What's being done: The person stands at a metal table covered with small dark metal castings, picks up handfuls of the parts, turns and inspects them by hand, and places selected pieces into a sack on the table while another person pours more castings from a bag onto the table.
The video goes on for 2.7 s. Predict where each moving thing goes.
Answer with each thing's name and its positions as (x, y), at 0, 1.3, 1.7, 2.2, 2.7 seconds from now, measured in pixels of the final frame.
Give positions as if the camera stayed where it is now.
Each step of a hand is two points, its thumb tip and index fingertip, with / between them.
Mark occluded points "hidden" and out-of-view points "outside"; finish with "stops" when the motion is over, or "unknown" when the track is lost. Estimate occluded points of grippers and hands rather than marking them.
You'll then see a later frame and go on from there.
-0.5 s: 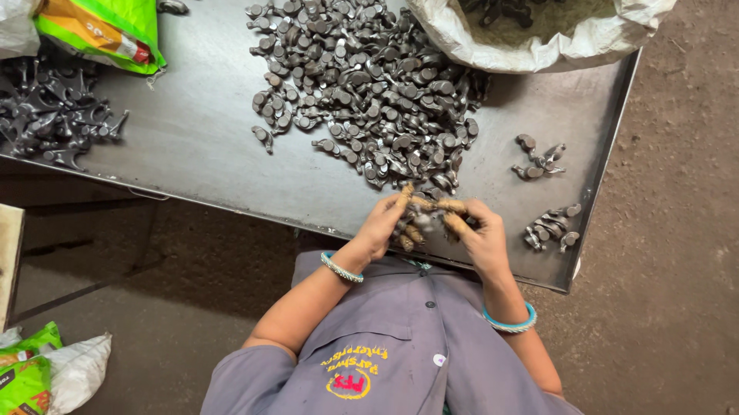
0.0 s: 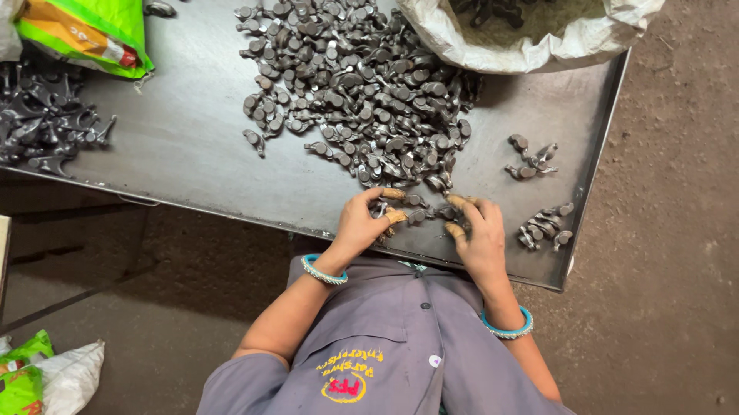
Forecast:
handful of dark metal castings: (385, 214) (375, 205) (385, 209) (403, 215) (397, 213)
left hand: (403, 215)/(402, 200) (359, 175)/(382, 184) (401, 210)/(400, 198) (421, 218)/(418, 205) (405, 204)/(405, 196)
right hand: (449, 225)/(452, 200) (412, 211)/(414, 189) (444, 198)/(444, 189) (452, 204)/(453, 189) (454, 213)/(453, 191)

